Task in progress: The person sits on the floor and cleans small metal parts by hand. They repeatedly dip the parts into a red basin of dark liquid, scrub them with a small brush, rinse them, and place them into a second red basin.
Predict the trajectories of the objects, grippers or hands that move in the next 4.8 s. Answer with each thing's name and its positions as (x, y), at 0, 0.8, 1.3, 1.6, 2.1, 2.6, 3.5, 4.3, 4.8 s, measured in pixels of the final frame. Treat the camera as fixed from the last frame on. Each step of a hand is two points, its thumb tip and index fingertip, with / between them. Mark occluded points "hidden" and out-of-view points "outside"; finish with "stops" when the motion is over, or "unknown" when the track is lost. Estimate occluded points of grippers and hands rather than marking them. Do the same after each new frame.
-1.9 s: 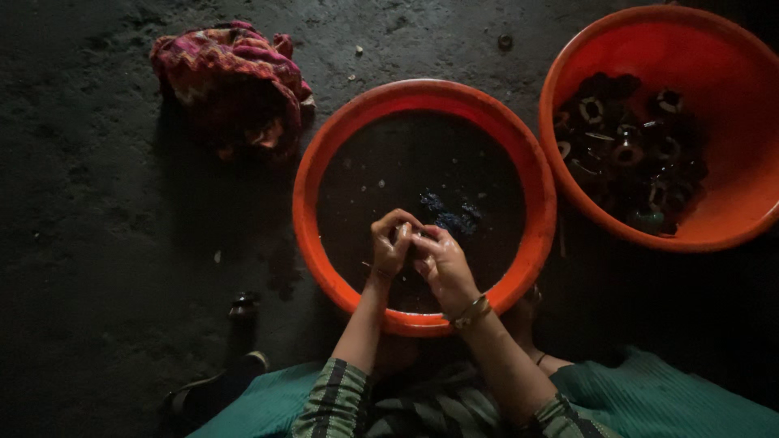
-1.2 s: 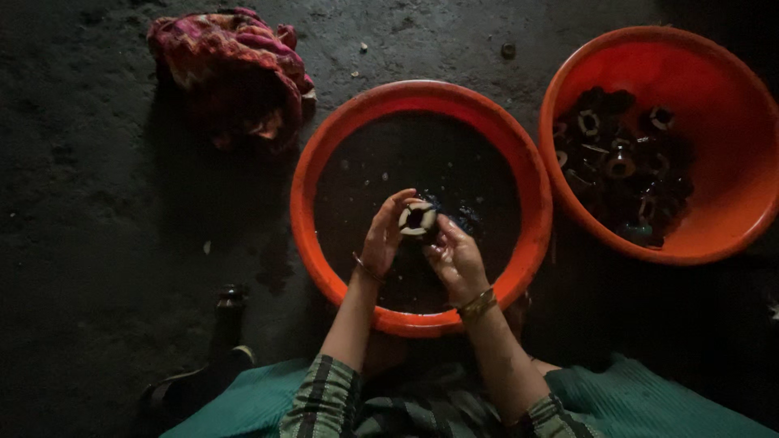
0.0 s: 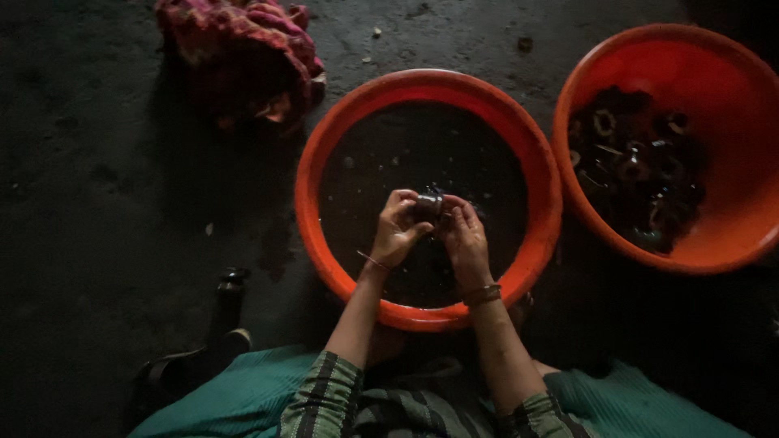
dark cylindrical metal part: (427, 204) (445, 207) (451, 217) (441, 220) (430, 215) (412, 224) (448, 215) (433, 224) (409, 202)
left hand: (438, 229)/(429, 211) (437, 220)/(441, 214) (434, 219)/(446, 207) (422, 223)/(437, 220) (412, 215)/(432, 216) (391, 218)/(412, 229) (424, 220)/(418, 198) (413, 222)/(412, 212) (378, 202)/(377, 202)
right hand: (457, 207)/(442, 196) (466, 211)/(448, 196) (459, 228)/(456, 206) (442, 232)/(446, 207) (429, 225)/(441, 200) (396, 240)/(416, 212) (475, 206)/(450, 195) (455, 208)/(432, 206) (443, 196)/(434, 179)

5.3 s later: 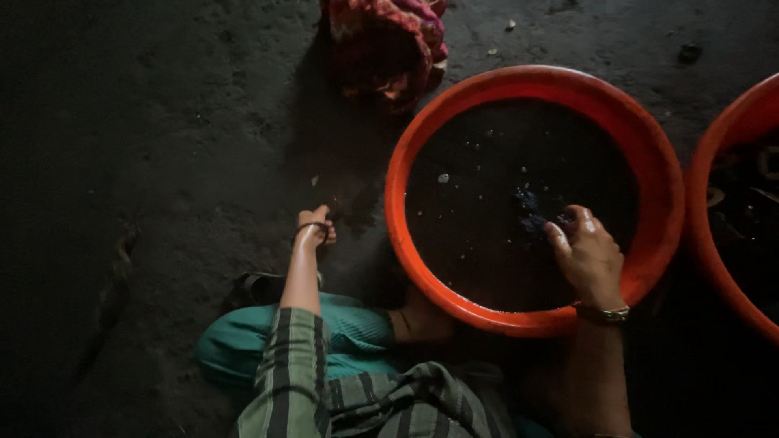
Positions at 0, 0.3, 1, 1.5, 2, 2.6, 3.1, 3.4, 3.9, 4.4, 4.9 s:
dark cylindrical metal part: (332, 215) (328, 198) (423, 230) (472, 232) (466, 236) (513, 256) (497, 256) (498, 257) (495, 265) (495, 255) (493, 271)
left hand: (326, 206)/(327, 221) (326, 198)/(333, 212) (413, 227)/(428, 214) (462, 227)/(461, 210) (461, 233)/(462, 227) (486, 245)/(521, 248) (489, 248)/(499, 231) (479, 240)/(501, 237) (489, 248)/(499, 245) (477, 238)/(494, 237) (485, 241)/(503, 247)
right hand: (549, 227)/(574, 209) (548, 225)/(572, 207) (424, 261)/(446, 221) (451, 266)/(474, 242) (473, 276)/(483, 254) (533, 257)/(512, 255) (581, 248)/(577, 251) (705, 285)/(704, 288) (684, 302)/(699, 305) (673, 343)/(684, 342) (547, 310)/(537, 303)

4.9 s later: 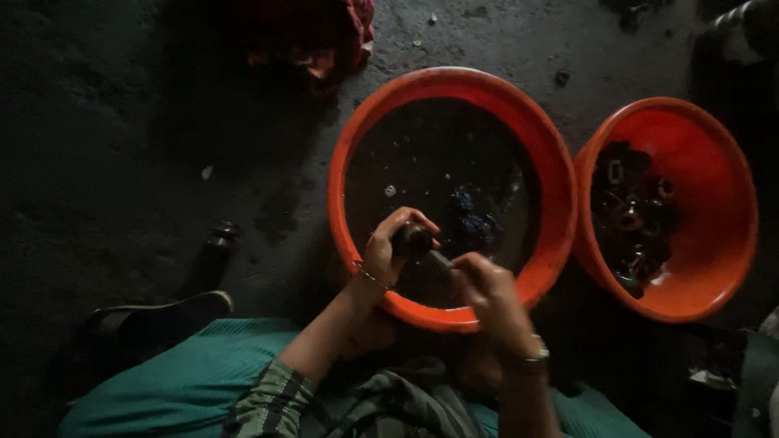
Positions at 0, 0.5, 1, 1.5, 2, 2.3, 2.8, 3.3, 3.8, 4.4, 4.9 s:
dark cylindrical metal part: (411, 240) (415, 246) (413, 247) (412, 244) (409, 242) (412, 241) (430, 240) (416, 244) (406, 240) (414, 254) (408, 252)
thin flat metal scraper: (444, 262) (425, 260) (422, 260) (420, 258) (420, 250) (445, 241) (442, 250) (431, 255) (423, 256) stops
left hand: (403, 208)/(421, 215) (407, 208)/(428, 230) (409, 211)/(427, 228) (409, 211)/(426, 228) (400, 207)/(417, 219) (414, 212)/(427, 224) (419, 222)/(430, 220) (414, 218)/(436, 228) (403, 215)/(419, 220) (408, 225)/(426, 237) (403, 221)/(420, 233)
right hand: (464, 275)/(453, 268) (431, 266)/(425, 268) (427, 264)/(426, 272) (427, 259)/(428, 272) (427, 253)/(425, 274) (454, 251)/(452, 249) (446, 253)/(443, 272) (439, 260)/(435, 269) (435, 261)/(431, 277) (430, 262)/(426, 281) (435, 258)/(427, 277)

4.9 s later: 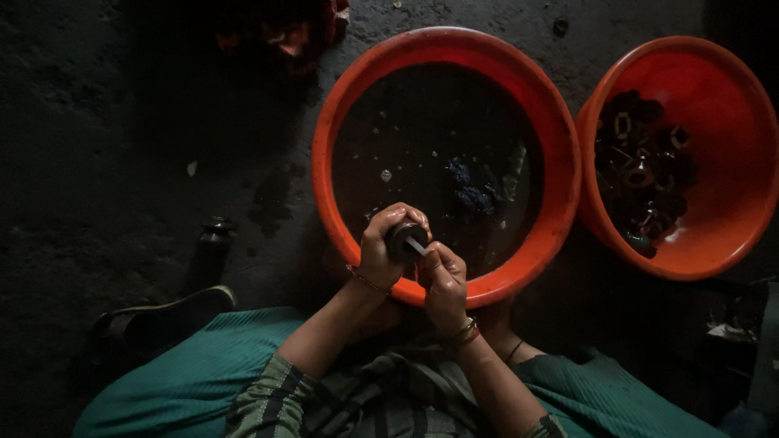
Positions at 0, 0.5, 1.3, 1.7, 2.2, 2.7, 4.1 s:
dark cylindrical metal part: (405, 241) (392, 219) (404, 234) (414, 241) (417, 251) (415, 253) (371, 219)
thin flat metal scraper: (419, 248) (442, 226) (418, 246) (426, 250) (431, 257) (428, 259) (238, 228)
left hand: (398, 209)/(417, 221) (379, 192)/(398, 200) (405, 206)/(416, 220) (418, 215)/(428, 238) (426, 223)/(433, 245) (424, 227)/(430, 245) (365, 195)/(375, 209)
right hand: (435, 246)/(427, 265) (439, 241)/(438, 238) (423, 249)/(426, 248) (430, 250)/(433, 260) (438, 244)/(448, 263) (437, 249)/(442, 268) (364, 247)/(374, 244)

